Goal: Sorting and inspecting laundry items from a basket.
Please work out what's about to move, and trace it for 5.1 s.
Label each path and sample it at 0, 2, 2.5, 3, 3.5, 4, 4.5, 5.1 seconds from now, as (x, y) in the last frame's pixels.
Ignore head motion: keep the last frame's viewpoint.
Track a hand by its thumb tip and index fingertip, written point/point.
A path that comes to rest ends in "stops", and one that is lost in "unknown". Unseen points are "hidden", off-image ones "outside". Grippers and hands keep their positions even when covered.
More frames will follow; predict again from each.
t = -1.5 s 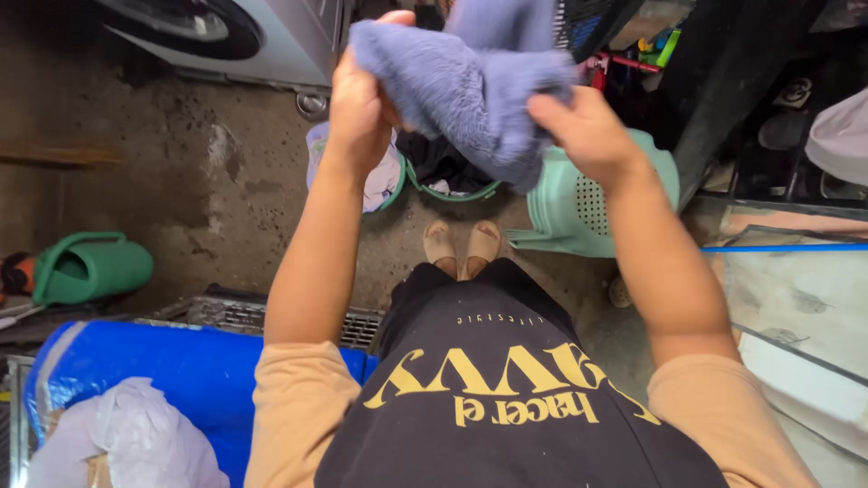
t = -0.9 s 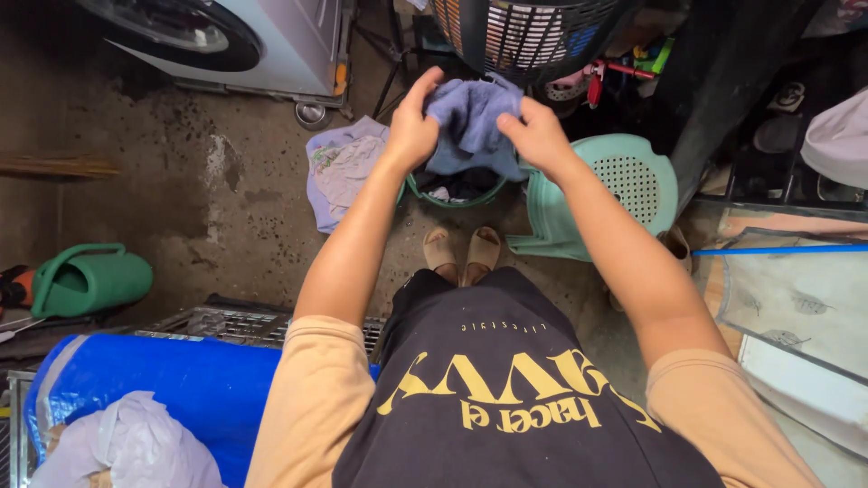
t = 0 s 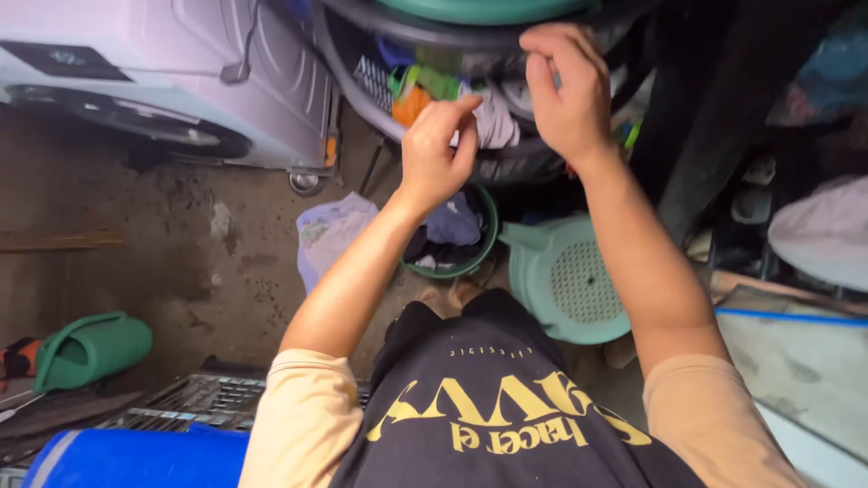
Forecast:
light blue checkered print garment: hidden (514, 16) (481, 143) (479, 191) (465, 228) (493, 254) (478, 252) (532, 233)
left hand: (469, 121)/(477, 98) (490, 29)/outside (417, 217)/(385, 187) (407, 260)/(407, 261) (454, 282)/(466, 265) (415, 309)/(408, 286) (436, 301)/(459, 295) (437, 305)/(438, 288)
right hand: (535, 47)/(529, 34) outside (558, 134)/(544, 129) (546, 217)/(540, 208) (472, 294)/(472, 245) (504, 287)/(489, 266) (525, 292)/(515, 279) (597, 266)/(587, 259)

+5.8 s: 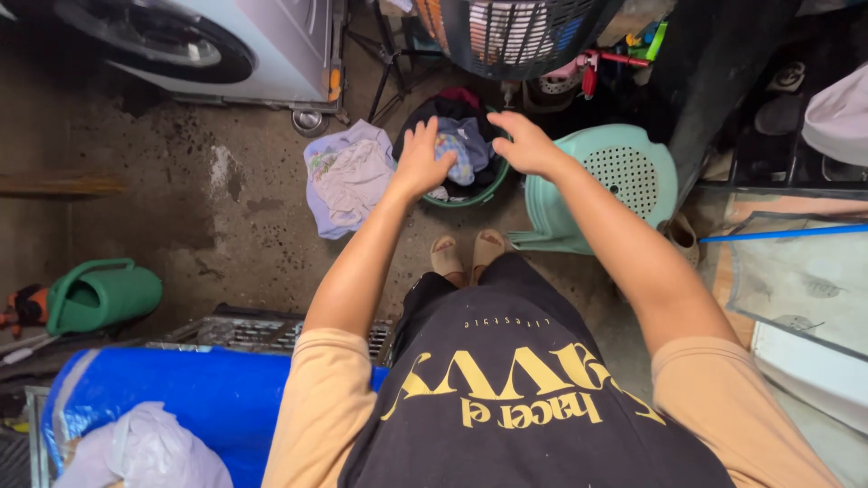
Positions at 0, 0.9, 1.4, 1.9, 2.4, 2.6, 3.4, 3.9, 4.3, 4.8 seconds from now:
pink underwear: hidden outside outside outside outside outside (455, 38) (446, 165) (488, 160) (523, 154)
white sock with black toe: hidden outside outside outside outside outside (538, 34) (448, 109) (585, 160) (586, 193)
left hand: (454, 162)/(435, 126) outside outside outside outside outside (358, 12)/(381, 8) (450, 172)/(450, 142) (473, 144)/(490, 123) (485, 148)/(448, 110)
right hand: (496, 145)/(491, 118) outside outside outside outside outside outside (490, 120)/(461, 112) (598, 133)/(608, 113) (580, 134)/(559, 130)

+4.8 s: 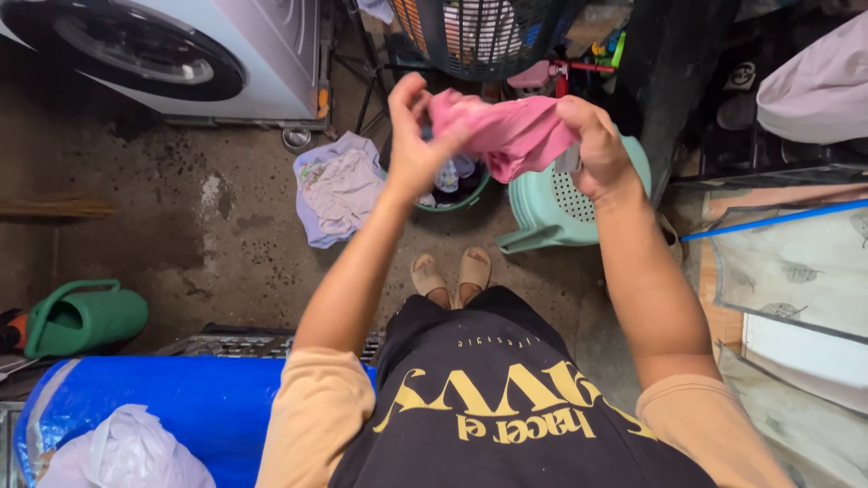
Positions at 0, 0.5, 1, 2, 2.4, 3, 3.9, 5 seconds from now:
pink underwear: (509, 133) (517, 153) (504, 175) (451, 163) (464, 177) (455, 190) stops
white sock with black toe: (570, 159) (575, 191) (593, 168) (541, 198) (552, 168) (479, 155) (414, 162) (412, 191)
left hand: (472, 125)/(435, 91) (484, 144)/(502, 138) (462, 230)/(438, 224) (409, 178)/(398, 174) (415, 165)/(396, 157) (433, 151)/(438, 152) (356, 140)/(347, 136) (358, 152)/(376, 154)
right hand: (561, 109)/(542, 108) (568, 166)/(537, 131) (575, 145)/(570, 132) (539, 182)/(516, 176) (532, 151)/(517, 140) (466, 144)/(451, 106) (388, 148)/(379, 113) (384, 136)/(364, 138)

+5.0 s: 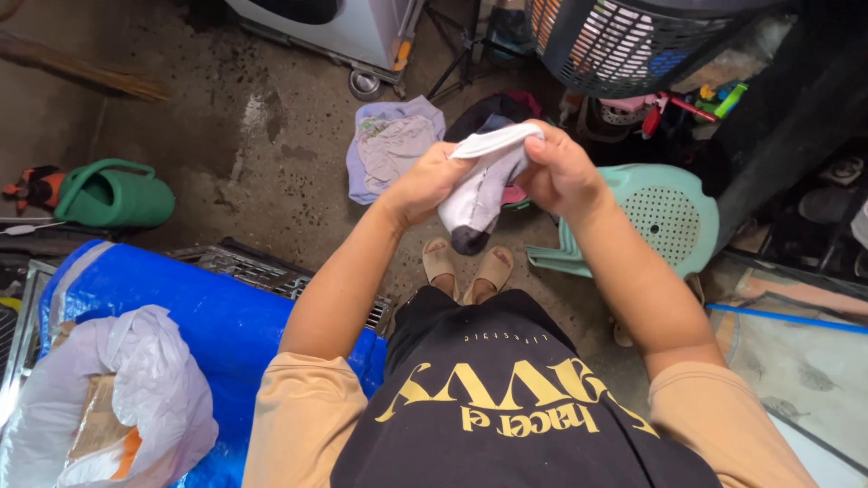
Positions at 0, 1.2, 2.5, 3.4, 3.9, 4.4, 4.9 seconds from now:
white sock with black toe: (481, 187) (437, 161) (388, 163) stops
left hand: (481, 148)/(499, 157) (393, 154)/(390, 155) outside outside outside outside outside
right hand: (530, 147)/(501, 140) (479, 156)/(472, 144) outside outside outside unknown

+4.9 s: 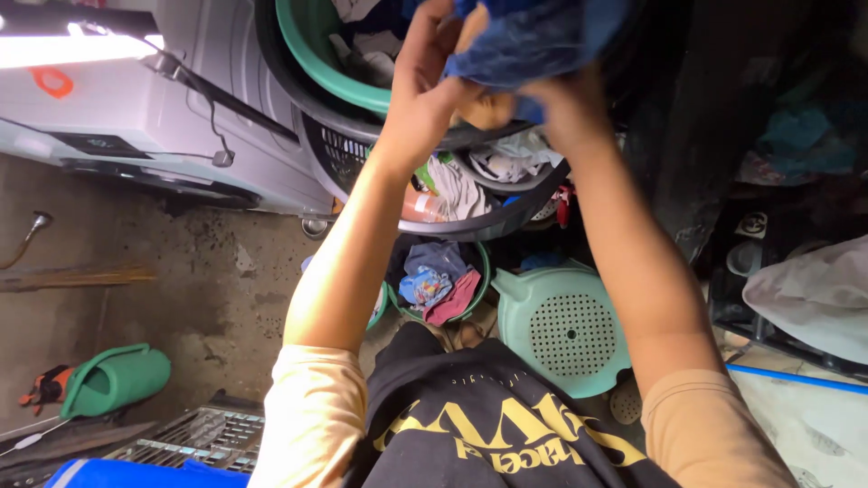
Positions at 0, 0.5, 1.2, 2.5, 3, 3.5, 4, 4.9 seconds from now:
peach underwear: (483, 98) (565, 238) (611, 367) outside outside (700, 463) (641, 460) (588, 396)
royal blue garment: (536, 41) (498, 133) (619, 424) stops
left hand: (477, 81)/(469, 10) (568, 305)/(540, 181) (589, 375)/(604, 350) (680, 420)/(668, 381) (610, 480)/(605, 455) outside/(662, 486) (690, 457)/(666, 439) (526, 387)/(523, 375)
right hand: (506, 99)/(524, 29) (637, 176)/(595, 151) (656, 382)/(684, 356) outside outside (784, 462)/(757, 441) (681, 464)/(732, 453) (669, 407)/(708, 382)

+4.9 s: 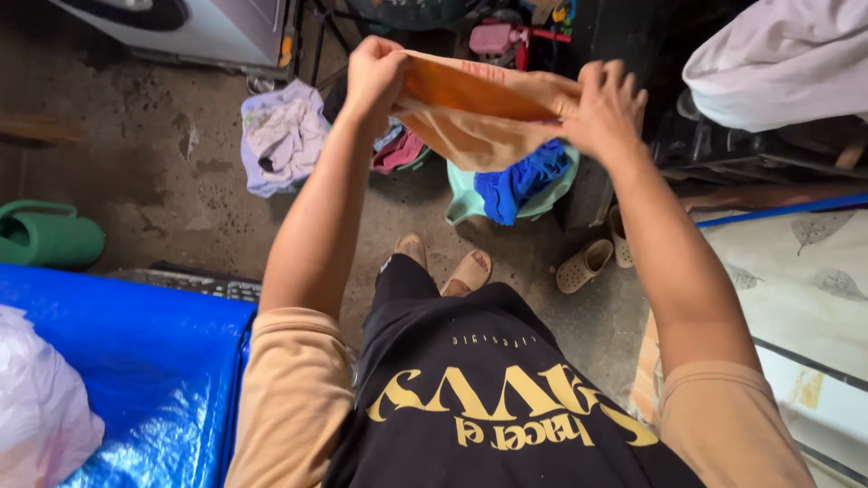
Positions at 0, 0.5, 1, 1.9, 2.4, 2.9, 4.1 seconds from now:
peach underwear: (481, 111) (412, 100) (372, 81) stops
royal blue garment: (522, 180) (522, 180) (516, 140) (541, 93) (507, 35) (535, 137) (472, 57)
left hand: (405, 60)/(404, 54) (354, 79)/(354, 70) (386, 88)/(385, 78) (496, 87)/(505, 97) (518, 39)/(473, 78) (501, 114)/(510, 70) (507, 4)/(536, 16)
right hand: (560, 119)/(592, 70) (463, 78)/(465, 67) (507, 122)/(529, 105) (580, 73)/(586, 41) (561, 102)/(574, 74) (583, 66)/(559, 64) (510, 100)/(545, 42)

